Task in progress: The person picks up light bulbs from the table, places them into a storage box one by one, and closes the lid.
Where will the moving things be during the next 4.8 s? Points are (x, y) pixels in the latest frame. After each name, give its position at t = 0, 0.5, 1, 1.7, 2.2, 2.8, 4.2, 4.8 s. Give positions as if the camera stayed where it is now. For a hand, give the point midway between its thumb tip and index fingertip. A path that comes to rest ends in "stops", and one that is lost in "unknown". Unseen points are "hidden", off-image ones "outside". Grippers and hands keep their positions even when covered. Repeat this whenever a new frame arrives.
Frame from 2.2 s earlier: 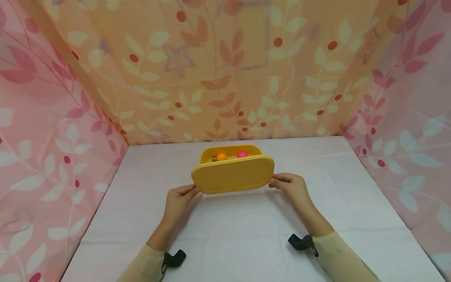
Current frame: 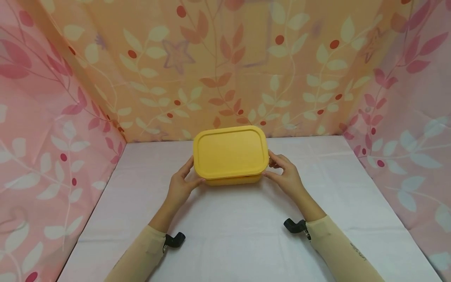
yellow plastic box lid: (231, 152) (231, 153) (232, 155) (232, 159) stops
right hand: (265, 161) (265, 162) (264, 162) (262, 165) (261, 167) (261, 167) (264, 172) (265, 173)

